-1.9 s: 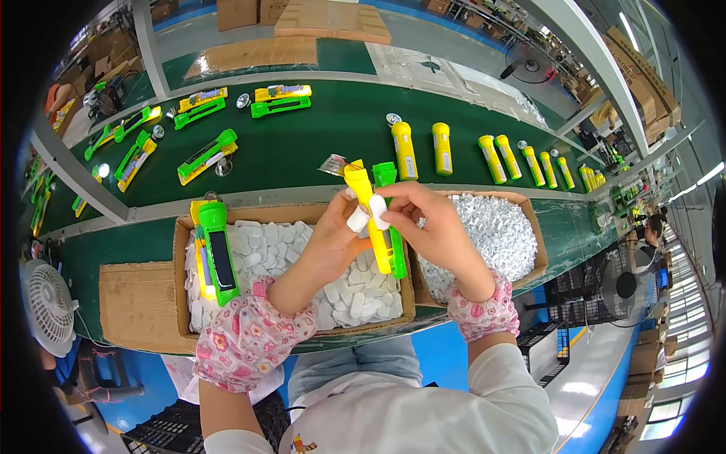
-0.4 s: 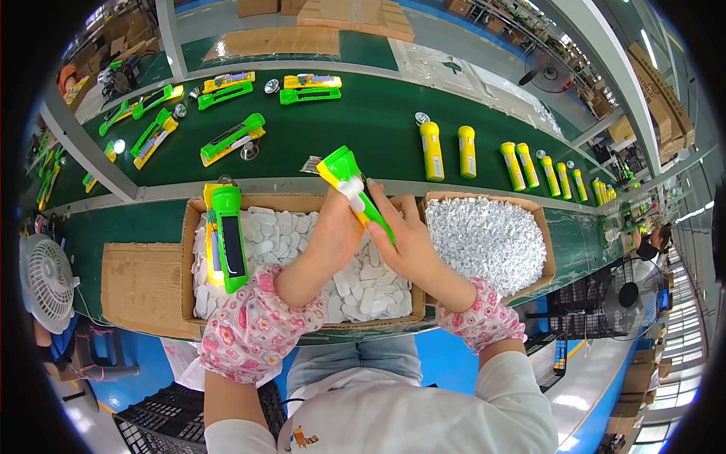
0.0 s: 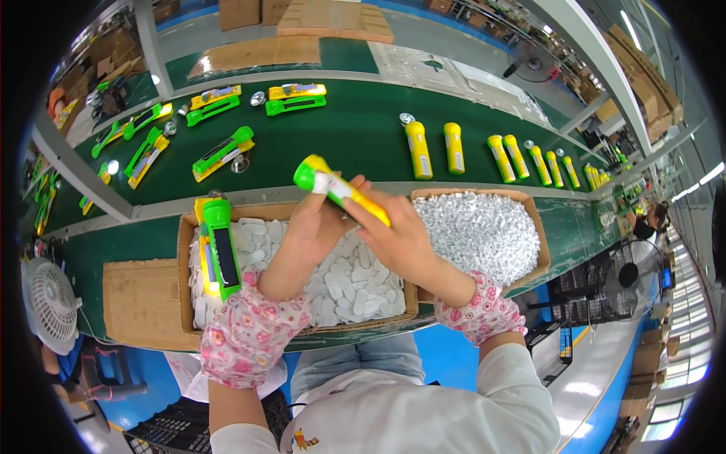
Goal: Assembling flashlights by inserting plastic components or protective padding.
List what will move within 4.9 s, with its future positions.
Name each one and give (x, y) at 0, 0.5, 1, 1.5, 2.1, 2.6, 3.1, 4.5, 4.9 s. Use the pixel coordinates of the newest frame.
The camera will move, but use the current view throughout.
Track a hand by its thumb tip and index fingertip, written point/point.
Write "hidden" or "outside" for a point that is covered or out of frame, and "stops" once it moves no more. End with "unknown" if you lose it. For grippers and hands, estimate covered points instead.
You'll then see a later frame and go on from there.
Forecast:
yellow and green flashlight: (340, 191) (319, 196) (381, 219) (391, 205) (354, 215) (353, 133) (387, 142) stops
yellow and green flashlight: (217, 246) (217, 246) (217, 246) (217, 246) (217, 246) (220, 251) (201, 236) (367, 201) (337, 192)
left hand: (321, 178)/(339, 173) (284, 167)/(310, 173) (362, 197)/(375, 200) (378, 233)/(371, 193) (349, 196)/(361, 186) (230, 205)/(194, 188) (202, 224)/(207, 224) (349, 192)/(370, 177) (314, 170)/(337, 162)
right hand: (365, 233)/(353, 201) (436, 259)/(434, 254) (408, 223)/(401, 212) (390, 227)/(396, 210) (358, 266)/(364, 209) (363, 160)/(368, 129) (360, 238)/(352, 236) (375, 209)/(372, 184) (367, 227)/(370, 191)

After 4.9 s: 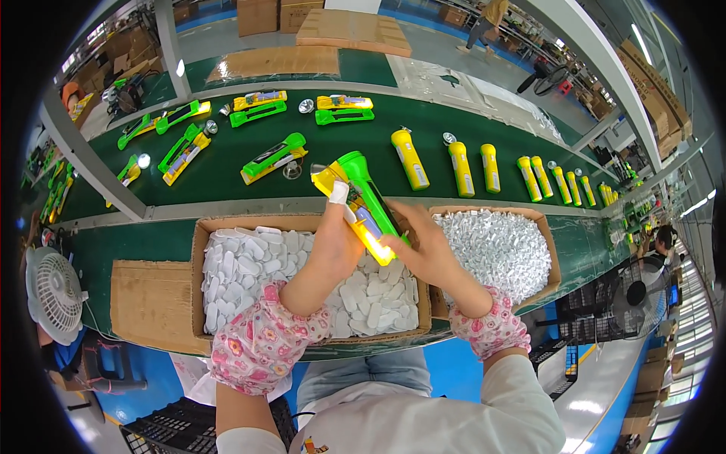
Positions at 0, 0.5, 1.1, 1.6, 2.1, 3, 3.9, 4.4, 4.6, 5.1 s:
yellow and green flashlight: (360, 207) (354, 210) (356, 206) (351, 213) (343, 203) (380, 215) (408, 239) (409, 224) (400, 235) (387, 206)
left hand: (337, 184)/(359, 176) (339, 194)/(347, 189) (343, 181)/(353, 181) (331, 188)/(358, 189) (335, 183)/(352, 188) (375, 194)/(388, 191) (407, 249)/(400, 213) (395, 250)/(393, 215) (394, 241)/(391, 214) (382, 182)/(389, 181)
right hand: (386, 242)/(390, 206) (393, 224)/(380, 204) (374, 241)/(373, 205) (414, 256)/(406, 233) (447, 278)/(451, 274) (462, 239)/(465, 235) (424, 243)/(427, 234) (408, 245)/(426, 198) (403, 237)/(420, 197) (380, 239)/(387, 184)

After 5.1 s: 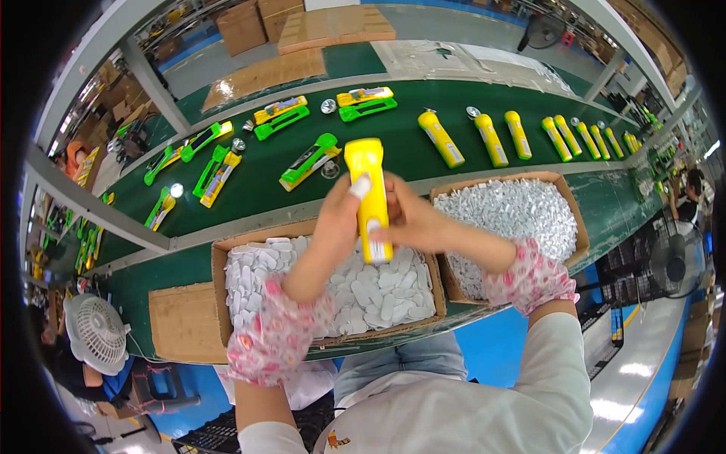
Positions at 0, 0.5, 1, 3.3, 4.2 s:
yellow and green flashlight: (370, 201) (393, 135) (439, 135) stops
yellow and green flashlight: (310, 161) (311, 158) (332, 207) (356, 212) (344, 218)
left hand: (363, 177)/(375, 173) (313, 179)/(296, 164) (324, 199)/(330, 203) (324, 202)/(343, 189) (310, 215)/(332, 201)
right hand: (371, 236)/(374, 176) (371, 160)/(385, 134) (368, 193)/(366, 169) (370, 235)/(374, 193) (362, 251)/(350, 210)

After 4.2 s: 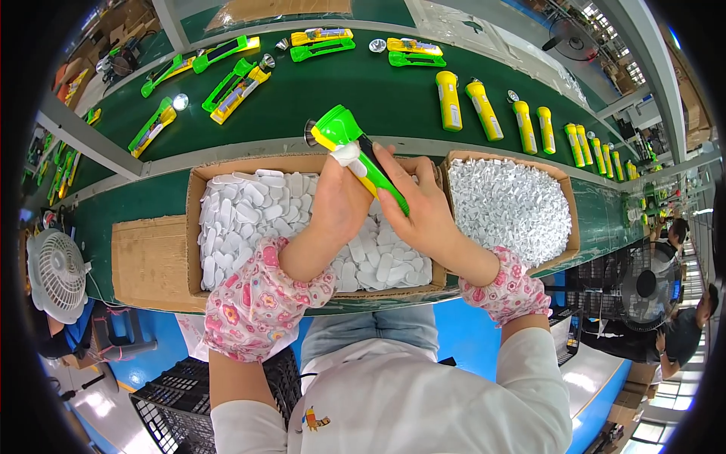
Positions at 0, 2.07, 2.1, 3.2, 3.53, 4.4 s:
yellow and green flashlight: (360, 160) (389, 175) (390, 176) (391, 142) (387, 89) (425, 98)
cardboard box of white oval pieces: (318, 228) (318, 228) (318, 228) (318, 228) (318, 228) (289, 224)
cardboard box of small white parts: (512, 212) (512, 212) (512, 212) (512, 212) (512, 212) (570, 207)
left hand: (337, 145)/(363, 136) (379, 159)/(393, 149) (385, 165)/(398, 152) (387, 119)/(393, 122) (385, 70)/(389, 78) (232, 179)/(239, 157)
right hand: (383, 198)/(383, 150) (475, 205)/(473, 195) (476, 203)/(475, 193) (439, 233)/(467, 197) (438, 259)/(454, 229) (556, 234)/(557, 228)

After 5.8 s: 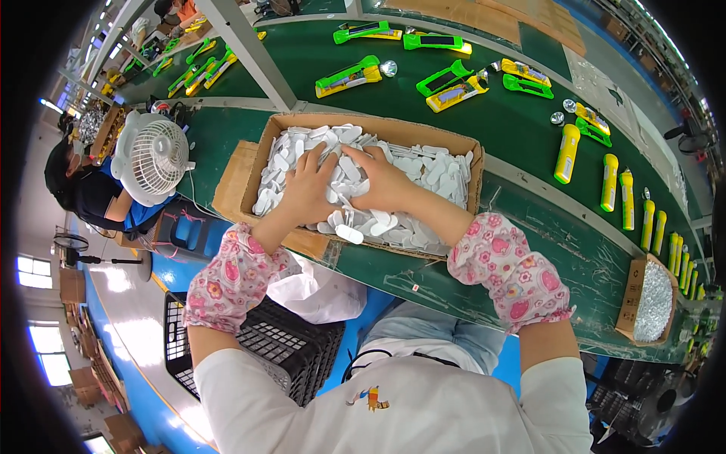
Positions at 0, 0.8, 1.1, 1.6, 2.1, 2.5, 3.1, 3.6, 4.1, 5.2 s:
cardboard box of white oval pieces: (363, 185) (363, 185) (363, 185) (363, 185) (363, 185) (367, 175) (311, 159) stops
handful of white oval pieces: (346, 185) (359, 164) (400, 163) (544, 230) (542, 250) (543, 242) stops
handful of small white parts: hidden hidden hidden hidden hidden hidden hidden (660, 305) (661, 303) (599, 285)
left hand: (336, 210)/(334, 157) (352, 177)/(348, 137) (391, 176)/(390, 129) (531, 231)/(547, 200) (507, 255)/(531, 218) (457, 213)/(472, 185) (620, 285)/(644, 259) (659, 310)/(663, 298) (665, 303)/(666, 294) (583, 281)/(602, 262)
right hand: (355, 206)/(345, 147) (360, 176)/(355, 144) (399, 178)/(397, 138) (536, 240)/(547, 208) (555, 272)/(566, 233) (626, 279)/(634, 267) (663, 306)/(665, 310) (666, 312)/(658, 307) (666, 309)/(664, 303) (611, 285)/(611, 269)

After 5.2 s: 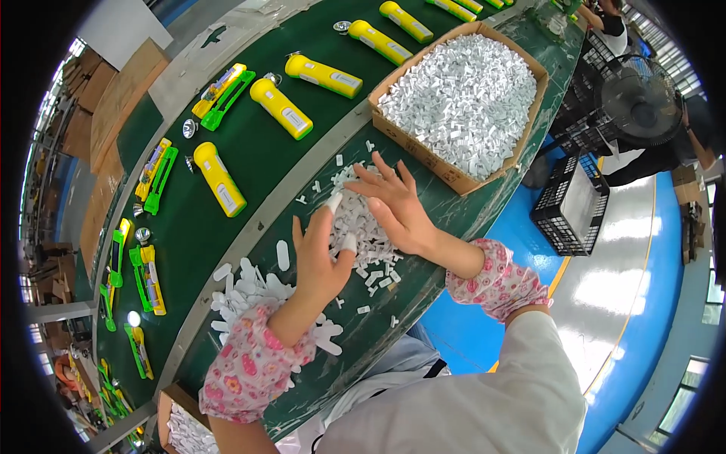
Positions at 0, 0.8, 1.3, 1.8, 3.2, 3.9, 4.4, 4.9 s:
open yellow and green flashlight: (223, 95) (223, 95) (223, 95) (223, 95) (246, 111) (282, 239) (285, 261) (237, 332)
open yellow and green flashlight: (155, 176) (155, 176) (155, 176) (155, 176) (127, 242) (190, 419) stops
open yellow and green flashlight: (147, 279) (147, 279) (147, 279) (147, 279) (147, 279) (159, 243) (193, 335) (180, 374)
left hand: (348, 245)/(334, 203) (367, 300)/(365, 272) (249, 249)/(222, 216) (248, 277)/(219, 247) (149, 257)/(134, 211) (188, 257)/(144, 250) (210, 345)/(182, 341) (204, 375)/(217, 336)
right hand: (369, 207)/(351, 186) (479, 226)/(474, 220) (401, 39)/(394, 34) (314, 53)/(301, 42) (242, 106)/(246, 116) (275, 262)/(273, 253) (292, 313)/(272, 270) (250, 373)/(221, 339)

